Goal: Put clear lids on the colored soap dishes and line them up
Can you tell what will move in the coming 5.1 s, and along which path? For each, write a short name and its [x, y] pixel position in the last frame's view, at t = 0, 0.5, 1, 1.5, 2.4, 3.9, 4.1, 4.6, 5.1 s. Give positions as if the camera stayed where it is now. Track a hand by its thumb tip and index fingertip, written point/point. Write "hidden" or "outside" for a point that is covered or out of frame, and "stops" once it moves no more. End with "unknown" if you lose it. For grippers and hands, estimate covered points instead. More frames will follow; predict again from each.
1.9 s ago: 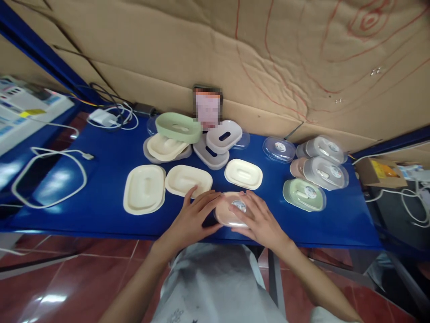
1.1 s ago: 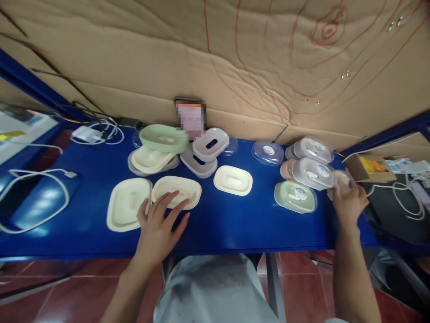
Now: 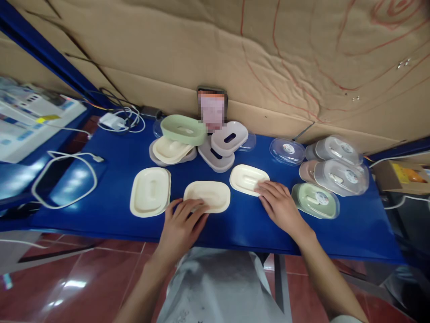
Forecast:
cream soap dish base: [249, 179] [246, 190] hidden hidden hidden hidden hidden hidden hidden
cream soap dish base: [207, 196] [192, 191] stops
lavender slotted soap dish: [230, 137] [232, 141] [243, 197] [240, 197] [239, 197] [243, 203] [245, 202] [241, 198] [289, 148]
clear lid with sticker: [288, 151] [288, 151] [288, 151] [282, 152] [258, 184] [244, 198] [246, 197] [242, 195] [290, 143]
left hand: [204, 212]/[209, 209] [238, 209]/[246, 202] [229, 212]/[234, 203] [229, 212]/[232, 204] [230, 213]/[229, 190] [235, 218]/[238, 199] [237, 217]/[240, 197] [230, 215]/[235, 196] [212, 213]/[217, 205]
right hand: [262, 198]/[255, 191] [240, 154]/[234, 147] [248, 216]/[234, 206] [268, 161]/[275, 145] [251, 205]/[255, 186] [253, 214]/[248, 199] [255, 213]/[250, 198] [255, 211]/[250, 195] [288, 154]/[295, 140]

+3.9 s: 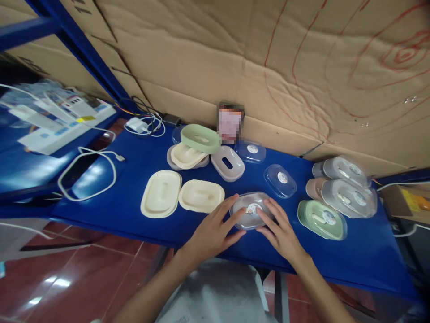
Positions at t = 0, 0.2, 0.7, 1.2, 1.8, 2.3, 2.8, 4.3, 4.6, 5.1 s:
cream soap dish base: [202, 196] [202, 196] [202, 196] [203, 198] [209, 207] [220, 208] hidden hidden hidden hidden
cream soap dish base: [161, 194] [161, 194] [161, 194] [161, 194] [161, 194] [178, 197] [172, 193] stops
lavender slotted soap dish: [251, 214] [252, 213] [249, 209] [297, 164] [288, 166] stops
lavender slotted soap dish: [227, 163] [227, 163] [227, 163] [227, 163] [227, 163] [234, 175] [221, 192] [226, 191] stops
clear lid with sticker: [251, 209] [253, 208] [250, 205] [298, 159] [290, 162] stops
clear lid with sticker: [279, 180] [279, 180] [279, 180] [279, 180] [271, 182] [275, 194] [275, 194] [281, 203] stops
left hand: [241, 229]/[246, 209] [244, 227]/[249, 208] [237, 224]/[244, 206] [219, 221]/[225, 214] [203, 212]/[205, 202] [208, 219]/[212, 213] [216, 205]/[218, 188] [211, 205]/[214, 201] stops
right hand: [259, 226]/[256, 211] [260, 225]/[258, 210] [261, 223]/[259, 207] [296, 170]/[303, 157] [267, 183]/[267, 175] [237, 195]/[239, 180] [231, 210]/[223, 201] [251, 190]/[248, 187] stops

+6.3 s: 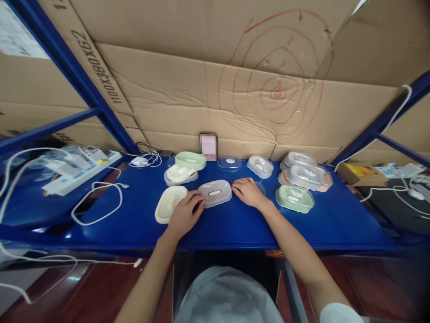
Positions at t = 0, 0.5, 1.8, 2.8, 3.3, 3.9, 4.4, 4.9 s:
lavender slotted soap dish: [214, 193] [215, 192] [220, 200] [214, 198] [213, 197] [214, 194] [214, 195] [219, 200]
clear lid with sticker: [256, 189] [256, 189] [225, 191] [214, 194] [213, 193] [214, 191] [214, 191] [218, 197]
left hand: [204, 201]/[206, 200] [204, 201]/[206, 201] [213, 211]/[212, 195] [212, 208]/[208, 187] [212, 207]/[207, 187] [211, 205]/[208, 186] [211, 205]/[207, 185] [213, 211]/[212, 189]
right hand: [232, 188]/[230, 189] [232, 188]/[230, 189] [227, 203]/[224, 182] [216, 204]/[209, 192] [217, 199]/[209, 190] [217, 205]/[210, 189] [216, 203]/[212, 186] [225, 206]/[215, 193]

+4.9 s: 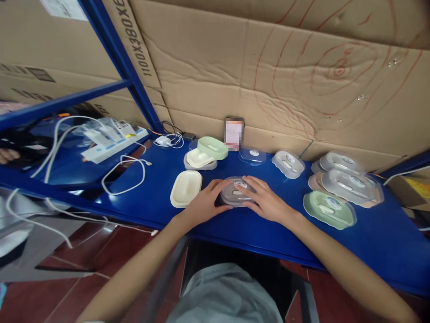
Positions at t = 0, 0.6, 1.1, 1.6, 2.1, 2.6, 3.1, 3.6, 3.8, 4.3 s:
cream soap dish base: [186, 188] [186, 188] [186, 188] [186, 188] [243, 197] [245, 192] hidden hidden hidden hidden
lavender slotted soap dish: [237, 194] [245, 192] [245, 196] [260, 183] [279, 174] stops
green slotted soap dish: [213, 148] [213, 148] [213, 148] [213, 148] [213, 148] [224, 168] [247, 182] [245, 189] [245, 190] [241, 190]
clear lid with sticker: [238, 190] [245, 188] [245, 192] [260, 179] [280, 171] stops
left hand: [230, 204]/[233, 181] [237, 199]/[239, 181] [234, 198]/[236, 187] [221, 191]/[224, 173] [226, 192]/[235, 192] [231, 179]/[235, 174] [236, 191]/[238, 184] [236, 196]/[239, 195] [235, 196]/[238, 197] [245, 167]/[252, 157]
right hand: [244, 202]/[235, 186] [257, 199]/[250, 181] [256, 203]/[248, 183] [265, 190]/[262, 173] [248, 212]/[240, 192] [251, 208]/[252, 181] [265, 201]/[261, 188] [259, 202]/[252, 194] [257, 201]/[250, 194] [252, 203]/[246, 194]

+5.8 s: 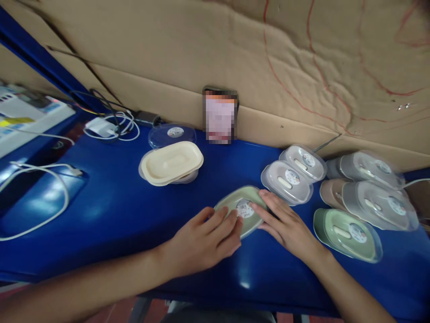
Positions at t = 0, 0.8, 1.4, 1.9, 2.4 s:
cream soap dish base: [172, 162] [172, 162] [201, 170] [243, 218] hidden
lavender slotted soap dish: [178, 179] [178, 179] [178, 179] [172, 177] [246, 213]
green slotted soap dish: [241, 214] [252, 158] stops
clear lid with sticker: [243, 209] [254, 154] stops
left hand: [238, 239]/[241, 224] [234, 189]/[251, 172] [196, 206]/[202, 194] [176, 196]/[185, 185] [253, 241]/[256, 221]
right hand: [261, 222]/[251, 205] [280, 204]/[285, 182] [249, 236]/[237, 218] [248, 242]/[240, 221] [261, 228]/[253, 213]

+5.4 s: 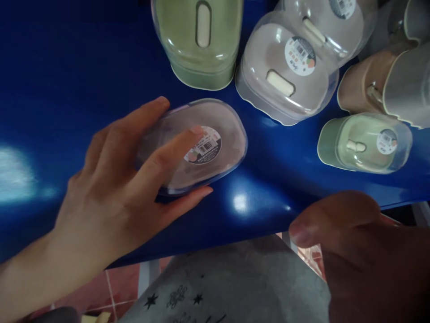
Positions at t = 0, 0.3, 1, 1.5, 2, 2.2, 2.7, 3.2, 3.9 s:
lavender slotted soap dish: [285, 76] [285, 76] [285, 76] [285, 76] [285, 76] [285, 76] [261, 106] [222, 159] [136, 128]
lavender slotted soap dish: [195, 151] [193, 148] [155, 147] [159, 147] [166, 148] [158, 150] outside outside hidden
clear lid with sticker: [292, 63] [292, 63] [292, 63] [292, 63] [292, 63] [292, 63] [265, 90] [264, 86] [264, 86]
clear lid with sticker: [196, 144] [201, 144] [183, 141] [187, 139] [191, 142] [185, 142] outside outside outside
left hand: [202, 187]/[197, 132] [204, 183]/[202, 130] [190, 191]/[165, 152] [180, 186]/[187, 188] [176, 179]/[176, 188] [163, 178]/[146, 186] outside outside outside

